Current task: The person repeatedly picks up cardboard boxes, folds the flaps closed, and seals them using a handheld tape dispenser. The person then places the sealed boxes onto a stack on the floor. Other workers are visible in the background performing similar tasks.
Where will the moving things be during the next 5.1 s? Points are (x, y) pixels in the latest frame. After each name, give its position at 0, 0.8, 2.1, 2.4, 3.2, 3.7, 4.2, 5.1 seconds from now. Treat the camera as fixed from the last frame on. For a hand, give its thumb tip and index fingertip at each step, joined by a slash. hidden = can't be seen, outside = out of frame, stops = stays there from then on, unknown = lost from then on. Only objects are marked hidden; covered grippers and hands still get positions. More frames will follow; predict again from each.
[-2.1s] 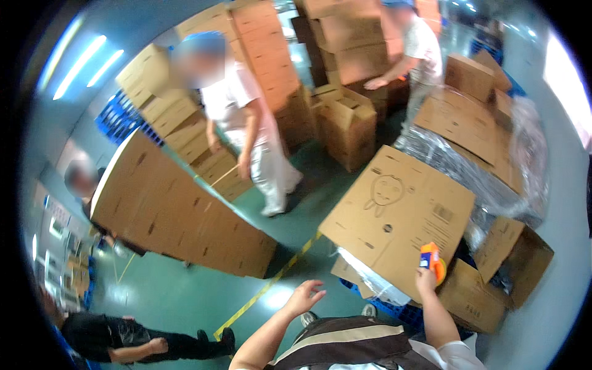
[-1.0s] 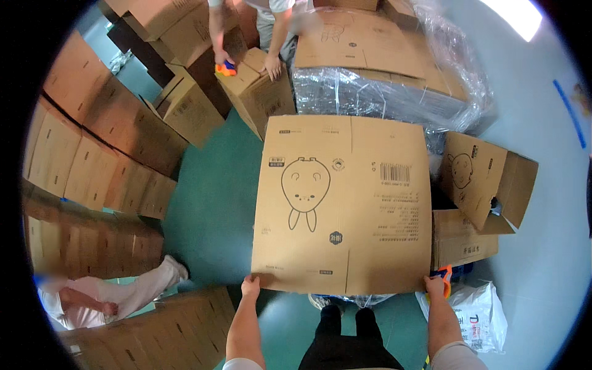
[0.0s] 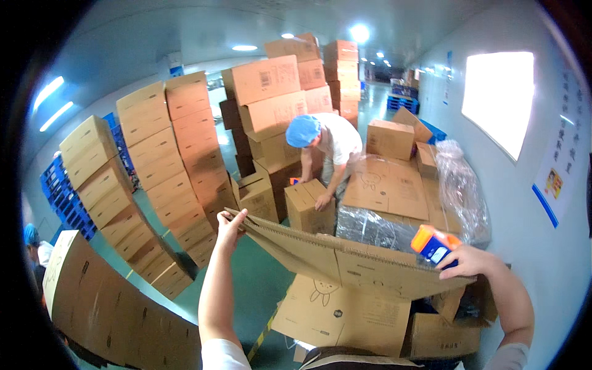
orange and blue tape dispenser: (436, 247) (455, 210) (367, 251) (380, 151) (446, 277) (390, 270) (384, 281) (381, 282)
rabbit-print cardboard box: (342, 264) (349, 248) (342, 271) (349, 281) (363, 291) (367, 294) (359, 283) (359, 283)
left hand: (244, 211)/(231, 214) (256, 203)/(259, 182) (293, 253)/(286, 249) (319, 281)/(288, 248) (331, 276)/(314, 248) (340, 279)/(322, 253) (356, 261)/(364, 270) (303, 252)/(302, 256)
right hand: (443, 280)/(440, 268) (449, 236)/(443, 223) (374, 290)/(368, 273) (371, 179)/(371, 171) (423, 289)/(428, 281) (399, 279)/(393, 256) (390, 288)/(382, 271) (378, 286)/(378, 277)

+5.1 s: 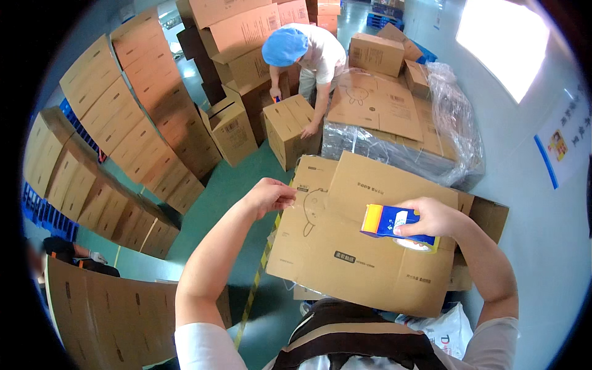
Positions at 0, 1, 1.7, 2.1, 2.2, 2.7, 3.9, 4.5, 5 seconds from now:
orange and blue tape dispenser: (400, 226) (398, 226) (494, 268) (459, 259) (456, 262) (424, 279) (393, 134) hidden (78, 194)
rabbit-print cardboard box: (384, 236) (369, 232) (405, 238) (411, 240) (409, 242) (387, 231) hidden hidden hidden
left hand: (296, 189)/(294, 193) (349, 236)/(336, 180) (345, 250)/(339, 187) (342, 242)/(339, 188) (339, 228)/(336, 187) (321, 203)/(312, 172) unknown
right hand: (398, 233)/(393, 218) (388, 231)/(388, 217) (487, 275)/(483, 260) (437, 266)/(435, 257) (436, 264)/(433, 256) (426, 275)/(430, 265) (319, 215)/(326, 176) unknown

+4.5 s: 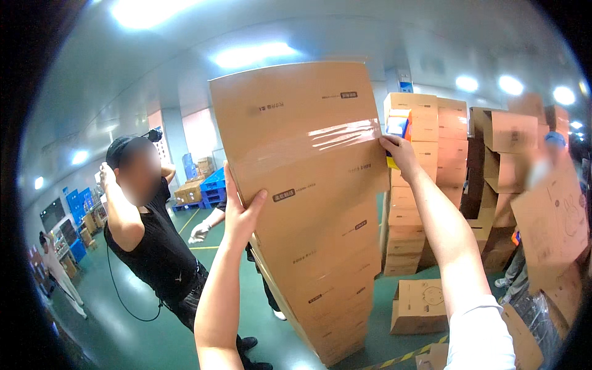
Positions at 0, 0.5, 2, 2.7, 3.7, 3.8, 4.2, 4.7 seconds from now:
orange and blue tape dispenser: (399, 137) (438, 198) hidden hidden hidden hidden hidden hidden
rabbit-print cardboard box: (301, 148) (280, 133) stops
rabbit-print cardboard box: (509, 342) (509, 342) outside (532, 347) (540, 335) (541, 339) (538, 354) hidden
left hand: (265, 191)/(228, 162) (235, 209)/(209, 189) (418, 356)/(414, 351) (505, 255)/(494, 248) (513, 265)/(514, 244) (531, 269)/(535, 257) (549, 322)/(552, 303) (543, 326)/(544, 312)
right hand: (384, 140)/(384, 136) (436, 209)/(430, 199) unknown

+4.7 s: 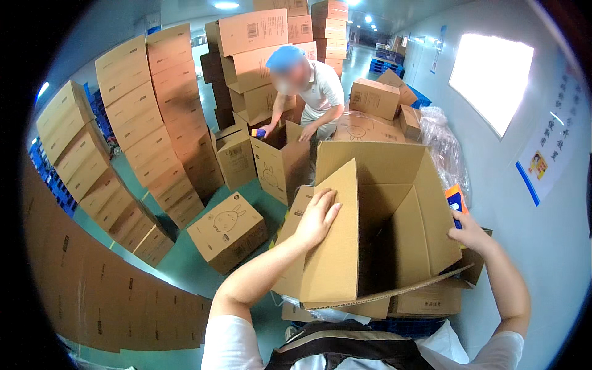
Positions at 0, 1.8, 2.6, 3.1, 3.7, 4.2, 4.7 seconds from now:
orange and blue tape dispenser: (456, 206) hidden (433, 230) (386, 221) (384, 233) (395, 232) (388, 235)
rabbit-print cardboard box: (375, 229) (350, 225) (363, 247) (363, 249) (368, 245) stops
left hand: (340, 208)/(333, 190) (331, 217)/(299, 200) (323, 227)/(306, 211) (321, 230)/(303, 208) (352, 224)/(359, 228) (273, 213)/(276, 217) (292, 228)/(285, 233)

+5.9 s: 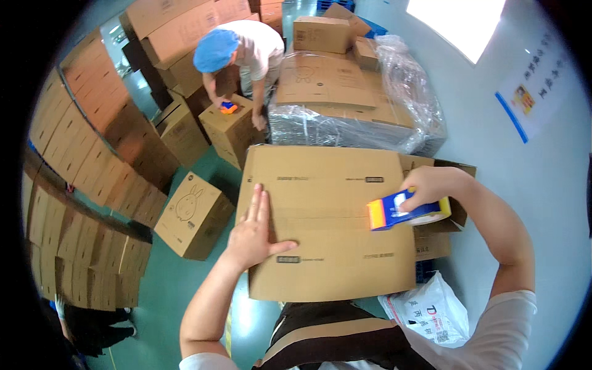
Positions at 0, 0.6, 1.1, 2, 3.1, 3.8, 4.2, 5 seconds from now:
orange and blue tape dispenser: (407, 210) (436, 211) (408, 217) (407, 196) (257, 290) (394, 269) (394, 269) (443, 226)
rabbit-print cardboard box: (328, 222) (313, 227) (298, 211) (313, 207) (157, 309) stops
rabbit-print cardboard box: (241, 225) (241, 225) (241, 225) (241, 225) (241, 225) (290, 204) (292, 198) (264, 235)
left hand: (294, 246)/(260, 192) (281, 251)/(253, 192) (256, 215)/(247, 186) (270, 207)/(244, 185) (188, 342)/(185, 343) (248, 276)/(232, 271) (237, 267)/(226, 268) (141, 209)/(136, 207)
right hand: (404, 213)/(403, 201) (405, 227)/(405, 220) (388, 228)/(386, 221) (398, 205)/(386, 205) (262, 306)/(256, 302) (371, 274)/(381, 267) (378, 266)/(385, 270) (430, 247)/(445, 248)

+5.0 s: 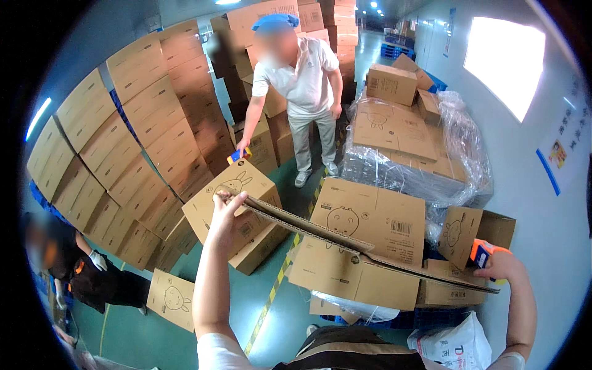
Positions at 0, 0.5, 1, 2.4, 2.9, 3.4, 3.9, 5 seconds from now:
orange and blue tape dispenser: (488, 257) (442, 231) hidden (408, 222) (428, 110) (466, 203) (468, 220) (406, 236)
rabbit-print cardboard box: (352, 246) (359, 242) (367, 213) (390, 233) (387, 231) (385, 245) (392, 248) (394, 245)
left hand: (244, 196)/(232, 194) (256, 188)/(243, 187) (274, 163)/(267, 152) (328, 213)/(334, 212) (338, 234)/(316, 215) (328, 226)/(317, 215) (341, 231)/(329, 207) (366, 225)/(372, 228)
right hand: (477, 274)/(488, 276) (460, 260)/(453, 249) unknown

